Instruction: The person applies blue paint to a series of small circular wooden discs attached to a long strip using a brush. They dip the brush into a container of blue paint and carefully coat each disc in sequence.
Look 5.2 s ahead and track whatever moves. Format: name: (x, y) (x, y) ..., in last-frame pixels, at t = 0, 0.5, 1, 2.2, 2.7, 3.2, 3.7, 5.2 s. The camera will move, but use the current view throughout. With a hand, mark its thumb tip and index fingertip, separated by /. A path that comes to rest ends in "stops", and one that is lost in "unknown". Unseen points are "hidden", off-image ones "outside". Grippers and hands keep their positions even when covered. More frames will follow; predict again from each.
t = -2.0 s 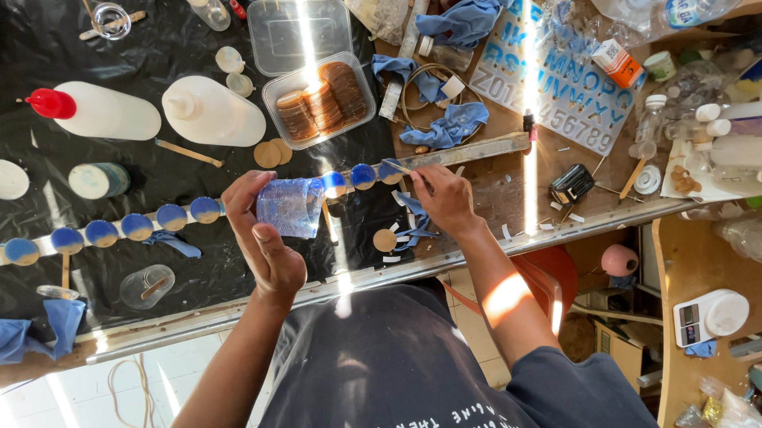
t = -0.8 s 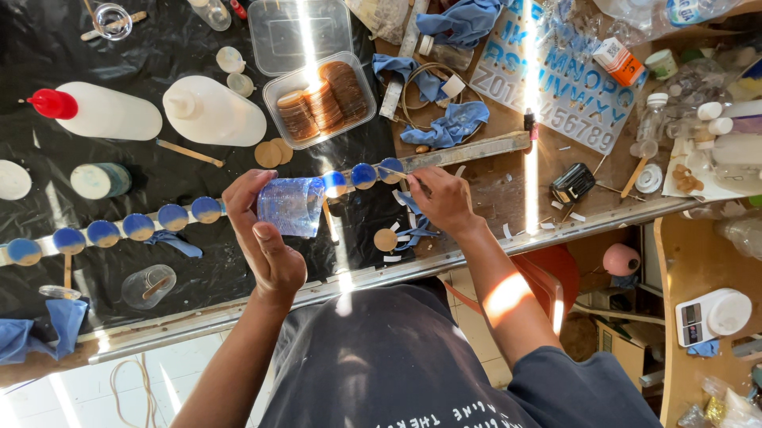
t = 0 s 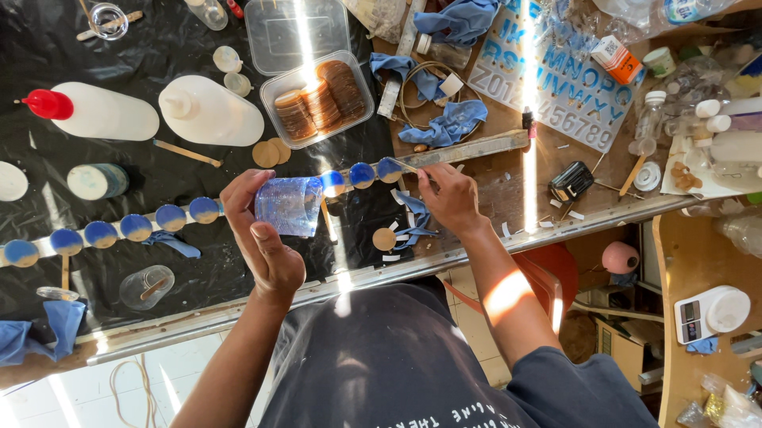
plastic cup of blue paint: (288, 206) (293, 200) (317, 241) (229, 326) (187, 273) (195, 248) (198, 236) (197, 241)
blue-tipped wooden stick: (407, 168) (419, 173) (347, 231) (268, 328) (381, 212) (404, 168) (404, 167) (415, 175)
left hand: (255, 231)/(264, 177) (250, 204)/(280, 170) (273, 227)/(313, 206) (162, 336)/(219, 282) (126, 283)/(165, 243) (136, 252)/(179, 217) (144, 239)/(185, 207) (140, 243)/(183, 211)
right hand: (420, 173)/(420, 174) (433, 178)/(434, 181) (370, 239)/(367, 235) (278, 330)/(273, 352) (396, 232)/(389, 235) (415, 179)/(417, 177) (414, 177)/(415, 175) (426, 187)/(428, 186)

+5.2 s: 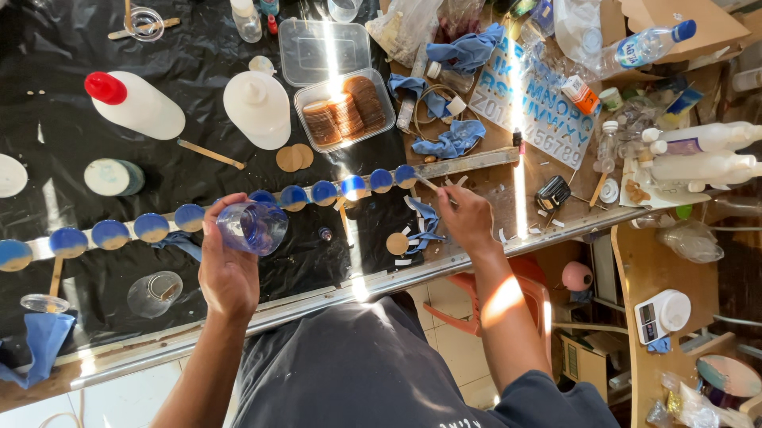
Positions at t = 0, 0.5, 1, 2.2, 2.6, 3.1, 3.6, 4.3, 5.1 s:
plastic cup of blue paint: (252, 227) (271, 243) (248, 292) outside outside outside outside outside outside
blue-tipped wooden stick: (429, 183) (396, 193) (281, 265) (71, 308) (80, 227) (103, 226) (96, 237) (92, 242) (97, 244)
left hand: (203, 225)/(238, 199) (226, 237)/(257, 213) (210, 290)/(241, 257) outside outside outside outside outside outside
right hand: (439, 193)/(440, 194) (411, 203)/(409, 205) (293, 268)/(291, 264) (89, 309)/(81, 329) (99, 231)/(114, 238) (119, 227)/(134, 235) (109, 241)/(123, 245) (105, 247)/(124, 250) (110, 246)/(128, 250)

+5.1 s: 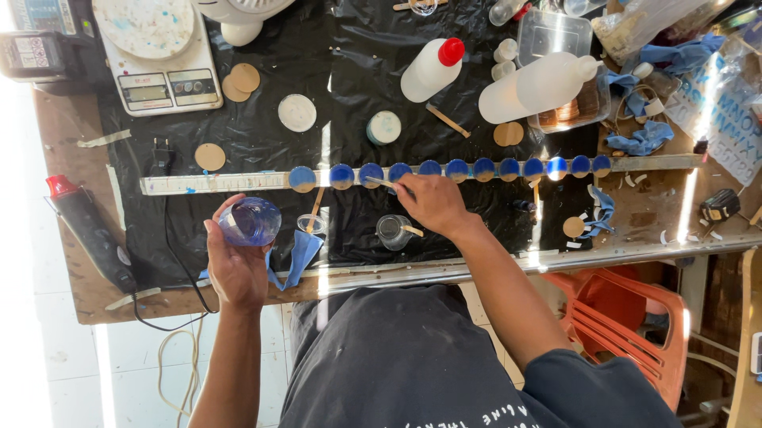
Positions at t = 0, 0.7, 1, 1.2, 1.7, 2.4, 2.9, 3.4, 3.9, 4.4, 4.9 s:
plastic cup of blue paint: (250, 222) (253, 221) (256, 220) (257, 220) (258, 219) (258, 221) (258, 221) (263, 219) stops
blue-tipped wooden stick: (383, 182) (394, 183) (393, 183) (396, 181) (387, 182) (394, 182) (391, 179) (427, 184) (420, 184) (416, 185) (429, 185)
left hand: (206, 222)/(240, 196) (210, 219)/(245, 193) (213, 218)/(247, 192) (214, 218)/(248, 192) (214, 216)/(248, 190) (214, 218)/(249, 192) (215, 221)/(249, 195) (223, 218)/(257, 194) (221, 223)/(256, 198) (223, 221)/(257, 196) (228, 220)/(262, 196)
right hand: (398, 185)/(402, 191) (409, 186)/(413, 193) (409, 187)/(413, 193) (410, 185)/(415, 194) (402, 185)/(406, 191) (410, 184)/(413, 192) (406, 188)/(410, 191) (442, 193)/(439, 199) (436, 190)/(435, 200) (431, 191)/(428, 196) (443, 190)/(440, 197)

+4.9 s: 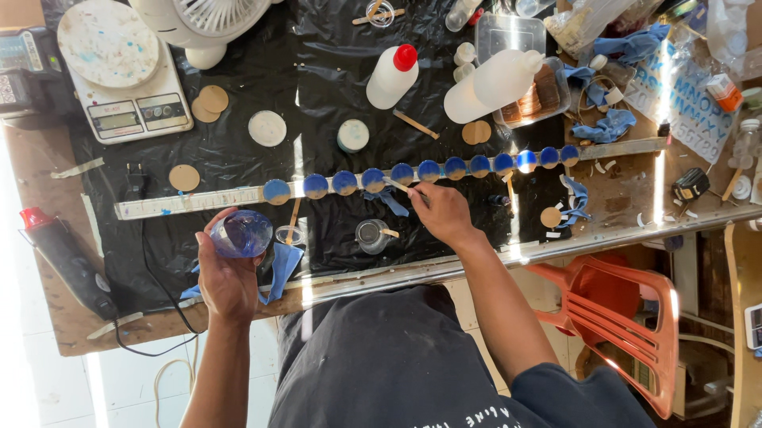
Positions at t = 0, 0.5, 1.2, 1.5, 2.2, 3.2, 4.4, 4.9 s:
plastic cup of blue paint: (242, 234) (243, 232) (344, 224) (390, 228) (448, 217) stops
blue-tipped wooden stick: (400, 187) (421, 182) (402, 222) (426, 222) (455, 224) stops
blue cloth rag: (280, 271) (280, 271) (280, 271) (280, 271) (245, 276) (233, 314) (262, 306) (268, 293)
left hand: (196, 234)/(231, 209) (204, 232)/(237, 207) (328, 211)/(352, 191) (400, 204)/(421, 185) (228, 283)/(182, 280) (211, 315)/(209, 332) (254, 303)/(260, 299) (266, 297)/(278, 291)
right hand: (414, 190)/(413, 198) (435, 190)/(434, 198) (432, 232)/(421, 236) (434, 224)/(425, 217) (470, 225)/(470, 232) (401, 262)/(393, 224) (275, 304)/(240, 299) (274, 295)/(283, 287)

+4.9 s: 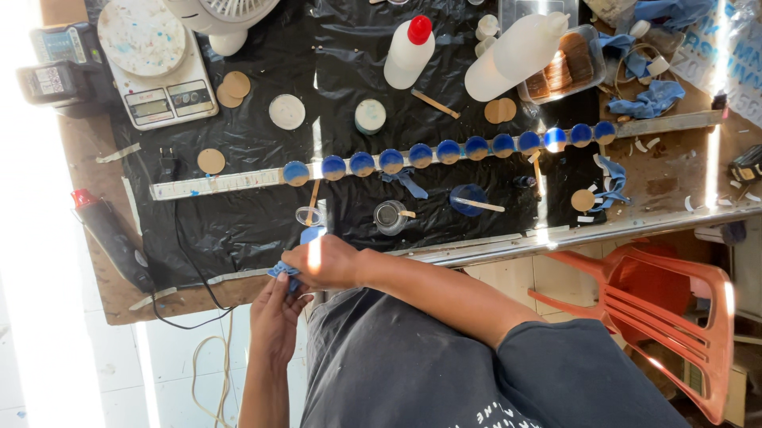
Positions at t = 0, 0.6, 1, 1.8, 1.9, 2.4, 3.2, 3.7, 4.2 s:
blue cloth rag: (286, 272) (286, 277) (256, 268) (373, 231) stops
clear plastic cup: (389, 216) (389, 216) (389, 216) (389, 216) (389, 216) (395, 217) (438, 224) (479, 241) (531, 238)
plain wooden stir stick: (407, 214) (407, 214) (407, 214) (407, 214) (407, 214) (418, 211) (467, 230) (511, 255) (569, 249)
left hand: (283, 275)/(296, 271) (276, 274)/(276, 268) (249, 275)/(230, 263) (383, 246)/(367, 206) (394, 247)/(374, 203) (406, 233)/(391, 204) (442, 242)/(448, 211) (477, 260)/(496, 227) (534, 259)/(545, 223)
right hand: (292, 275)/(301, 267) (301, 276)/(310, 277) (328, 273)/(308, 241) (462, 222)/(453, 205) (446, 223)/(440, 204) (422, 219)/(417, 197) (482, 234)/(479, 212) (528, 262)/(528, 238) (607, 256)/(594, 228)

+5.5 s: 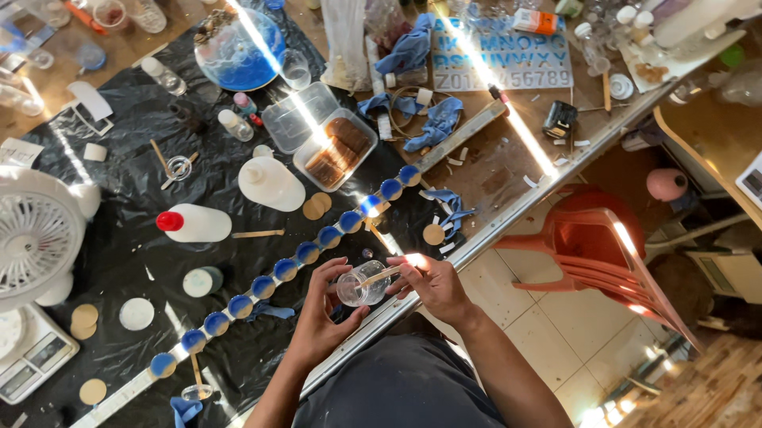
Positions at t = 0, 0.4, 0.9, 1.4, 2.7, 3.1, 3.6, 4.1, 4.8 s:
clear plastic cup: (363, 284) (334, 288) (291, 325) (242, 380) (197, 410) (194, 408) (188, 411) stops
plain wooden stir stick: (380, 276) (352, 279) (302, 318) (227, 378) (180, 419) (173, 411) (177, 407) (172, 413) (177, 416)
left hand: (368, 308)/(354, 271) (340, 316)/(323, 276) (272, 348)/(277, 312) (211, 402)/(224, 357) outside/(192, 387) (167, 425)/(188, 384) outside/(183, 386) outside/(177, 386) outside/(177, 387)
right hand: (402, 269)/(387, 262) (374, 269)/(359, 263) (323, 304)/(310, 299) (261, 358)/(244, 355) (202, 396)/(194, 405) (198, 391)/(189, 396) stops

